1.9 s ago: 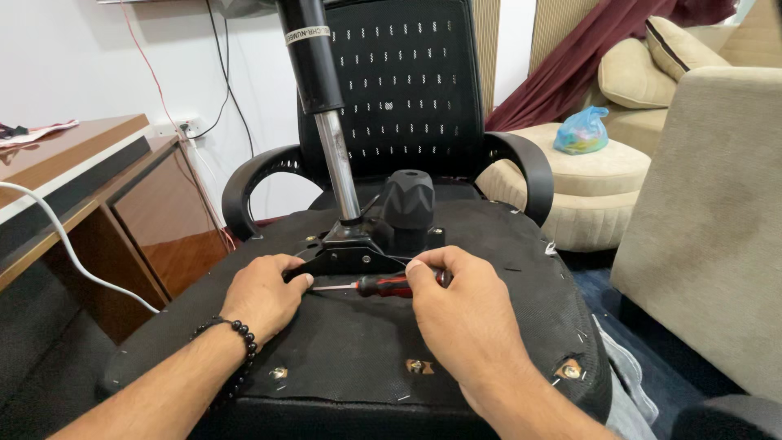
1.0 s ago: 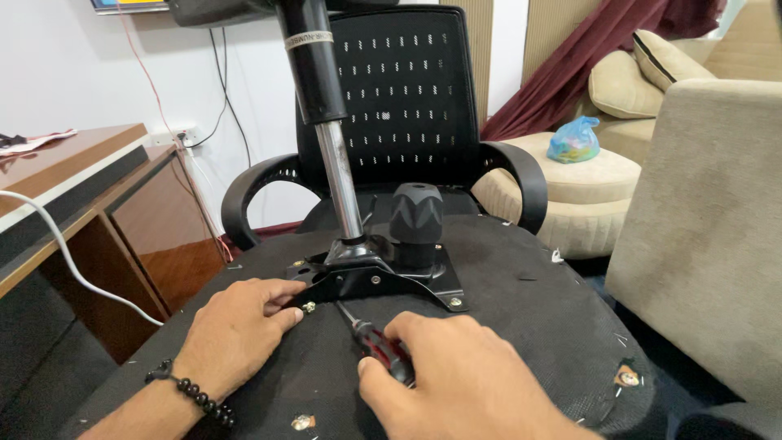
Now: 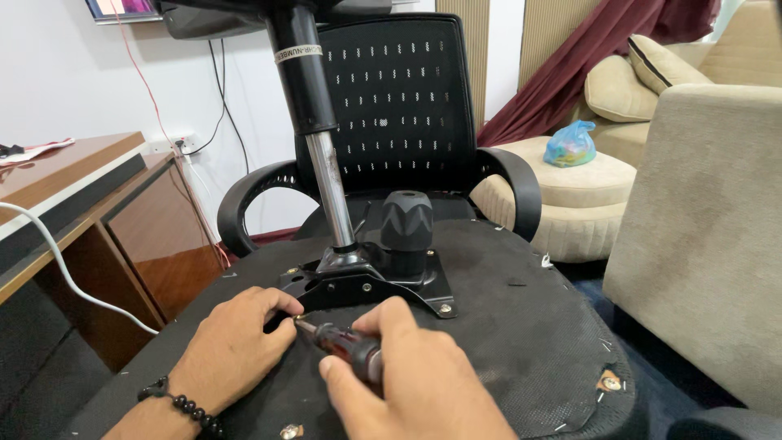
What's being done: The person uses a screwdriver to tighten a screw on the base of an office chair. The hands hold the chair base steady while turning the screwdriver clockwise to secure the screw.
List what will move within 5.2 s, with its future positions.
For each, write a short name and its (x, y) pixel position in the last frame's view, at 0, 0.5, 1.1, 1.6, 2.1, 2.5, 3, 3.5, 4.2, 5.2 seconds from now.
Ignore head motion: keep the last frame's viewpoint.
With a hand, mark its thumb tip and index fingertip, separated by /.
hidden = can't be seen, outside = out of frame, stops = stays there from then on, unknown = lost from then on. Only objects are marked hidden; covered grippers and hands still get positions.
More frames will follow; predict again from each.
red and black screwdriver: (343, 346) (342, 359) (401, 329) (408, 339) (405, 335) (407, 340) (389, 340) (351, 381) (369, 381) (360, 386)
small metal screw: (298, 318) (291, 319) (319, 322) (345, 324) hidden hidden hidden hidden hidden hidden
left hand: (293, 322)/(291, 312) (287, 327)/(290, 308) (324, 326)/(322, 321) (365, 324)/(353, 322) (364, 324)/(356, 322) (364, 323)/(352, 329) (367, 311)/(354, 321) (366, 306)/(350, 351) (372, 308)/(350, 348) (379, 308)/(359, 350)
right hand: (327, 359)/(361, 329) (339, 384)/(371, 343) (402, 341)/(425, 340) (411, 356)/(433, 340) (412, 361)/(434, 351) (412, 358)/(436, 347) (379, 356)/(421, 340) (359, 313)/(368, 376) (361, 322)/(395, 340) (343, 344)/(383, 393)

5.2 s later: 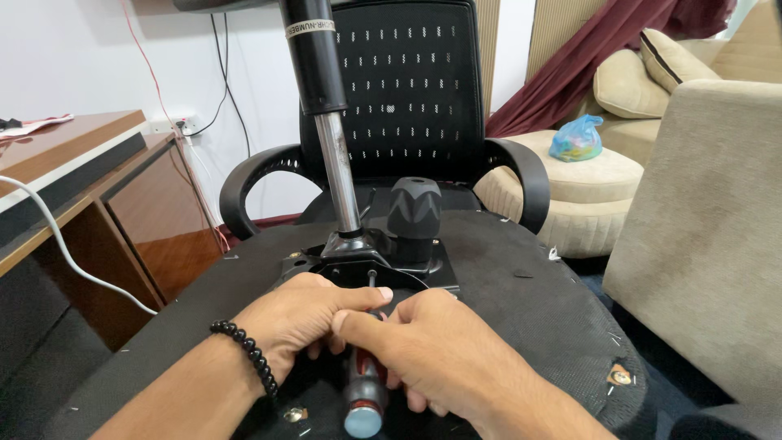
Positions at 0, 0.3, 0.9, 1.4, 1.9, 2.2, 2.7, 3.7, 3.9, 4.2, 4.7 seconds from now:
red and black screwdriver: (364, 367) (376, 358) (367, 352) (367, 364) (357, 357) (335, 351) (378, 330) (370, 339) (350, 340) (376, 335) (365, 340)
left hand: (384, 290)/(363, 332) (377, 277)/(365, 338) (368, 280)/(364, 343) (386, 278)/(376, 344) (384, 281)/(369, 347) (373, 272)/(360, 330) (361, 285)/(376, 318) (366, 283)/(377, 324) (359, 275)/(368, 321) (364, 281)/(382, 321) (366, 270)/(371, 320)
right hand: (348, 324)/(388, 375) (370, 301)/(377, 361) (360, 301)/(375, 370) (342, 304)/(393, 376) (359, 304)/(399, 360) (320, 419)/(306, 337) (323, 371)/(350, 295) (327, 383)/(379, 320) (335, 394)/(320, 340) (334, 370)/(388, 318) (334, 381)/(374, 325)

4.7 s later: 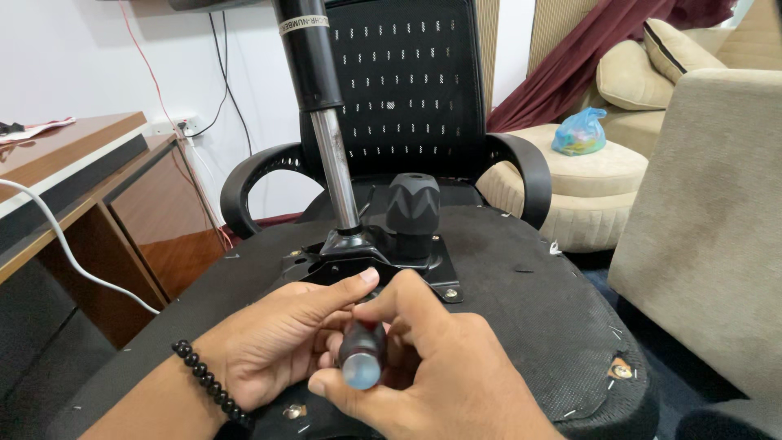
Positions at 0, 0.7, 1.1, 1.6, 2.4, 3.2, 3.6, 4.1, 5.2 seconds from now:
red and black screwdriver: (364, 339) (371, 332) (344, 340) (343, 350) (381, 331) (369, 333) (371, 337) (359, 343) (367, 301)
left hand: (365, 268)/(370, 319) (360, 278)/(371, 322) (354, 271)/(349, 306) (361, 277)/(348, 307) (345, 287)/(359, 307) (357, 282)/(372, 312) (358, 280)/(369, 325) (362, 271)/(372, 311) (390, 308)/(392, 253)
right hand: (332, 380)/(373, 324) (336, 363)/(371, 312) (341, 370)/(330, 307) (328, 385)/(318, 325) (333, 363)/(391, 321) (335, 372)/(360, 314) (335, 377)/(379, 321) (322, 392)/(350, 332) (362, 338)/(352, 264)

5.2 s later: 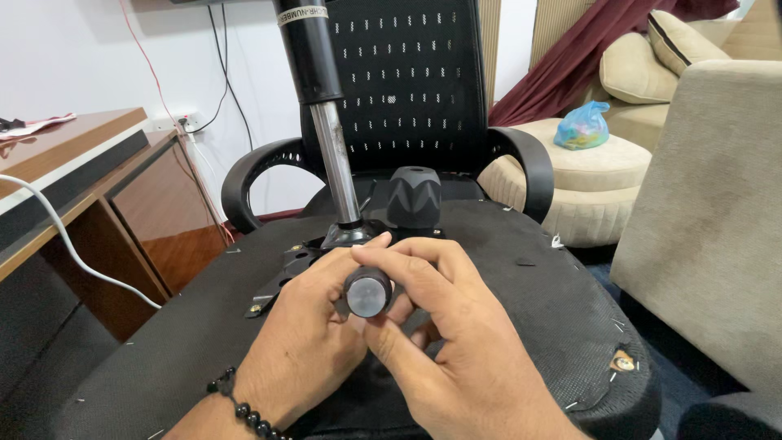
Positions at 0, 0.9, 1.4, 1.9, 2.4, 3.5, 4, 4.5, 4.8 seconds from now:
red and black screwdriver: (368, 293) (323, 264) (335, 255) (346, 253) (340, 246) (373, 262) (359, 272) (373, 256) (369, 239)
left hand: (392, 301)/(393, 245) (372, 273)/(363, 232) (373, 269)/(356, 256) (369, 274)/(366, 237) (366, 273)/(358, 241) (381, 282)/(374, 251) (392, 283)/(389, 250) (387, 280)/(371, 232) (378, 276)/(371, 233)
right hand: (364, 329)/(354, 255) (311, 285)/(339, 250) (310, 287)/(401, 208) (321, 287)/(389, 203) (341, 278)/(365, 209) (339, 283)/(382, 258) (324, 286)/(365, 259) (343, 274)/(372, 238) (350, 281)/(362, 219)

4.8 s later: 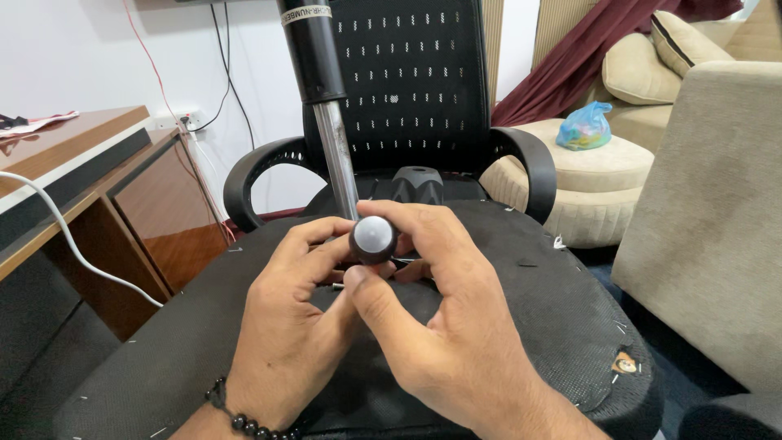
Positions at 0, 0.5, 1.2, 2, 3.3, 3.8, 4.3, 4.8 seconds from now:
red and black screwdriver: (373, 241) (377, 235) (356, 258) (366, 263) (379, 295) (365, 257) (360, 259) (346, 248)
left hand: (382, 278)/(375, 234) (372, 273)/(374, 234) (388, 274)/(377, 252) (389, 288)/(380, 235) (399, 301)/(393, 273) (385, 276)/(381, 237) (387, 280)/(378, 246) (375, 269)/(371, 230)
right hand: (355, 282)/(366, 221) (357, 277)/(368, 221) (335, 295)/(345, 240) (334, 283)/(363, 241) (326, 307)/(353, 256) (366, 304)/(360, 215) (395, 233)/(392, 267) (445, 263)/(436, 258)

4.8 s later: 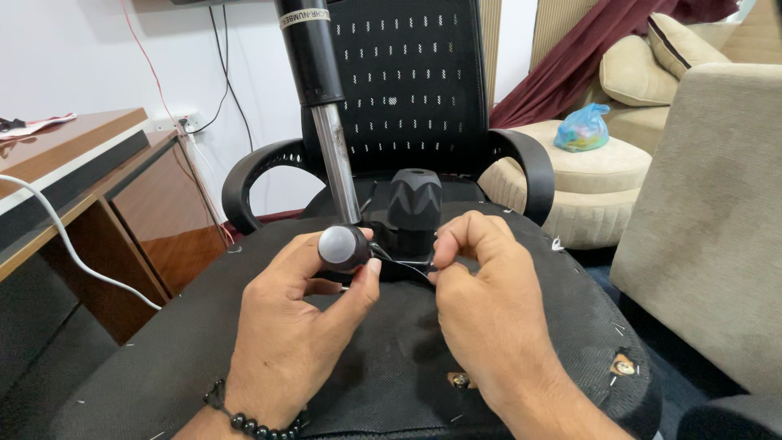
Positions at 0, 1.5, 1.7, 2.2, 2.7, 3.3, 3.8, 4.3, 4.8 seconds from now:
red and black screwdriver: (345, 249) (400, 278) (402, 275) (366, 279) (368, 279) (366, 274) (362, 291) (366, 314) (365, 305)
left hand: (374, 271)/(369, 232) (340, 256)/(327, 286) (318, 273)/(339, 274) (329, 261)/(279, 183) (334, 283)/(301, 267) (345, 280)/(333, 328) (359, 305)/(362, 307) (365, 325)/(371, 290) (376, 318)/(371, 261)
right hand: (444, 265)/(435, 259) (349, 280)/(362, 262) (354, 283)/(370, 255) (347, 306)/(348, 251) (347, 305)/(350, 257) (347, 303)/(349, 253) (334, 303)/(357, 266) (314, 332)/(344, 280) (335, 322)/(383, 288)

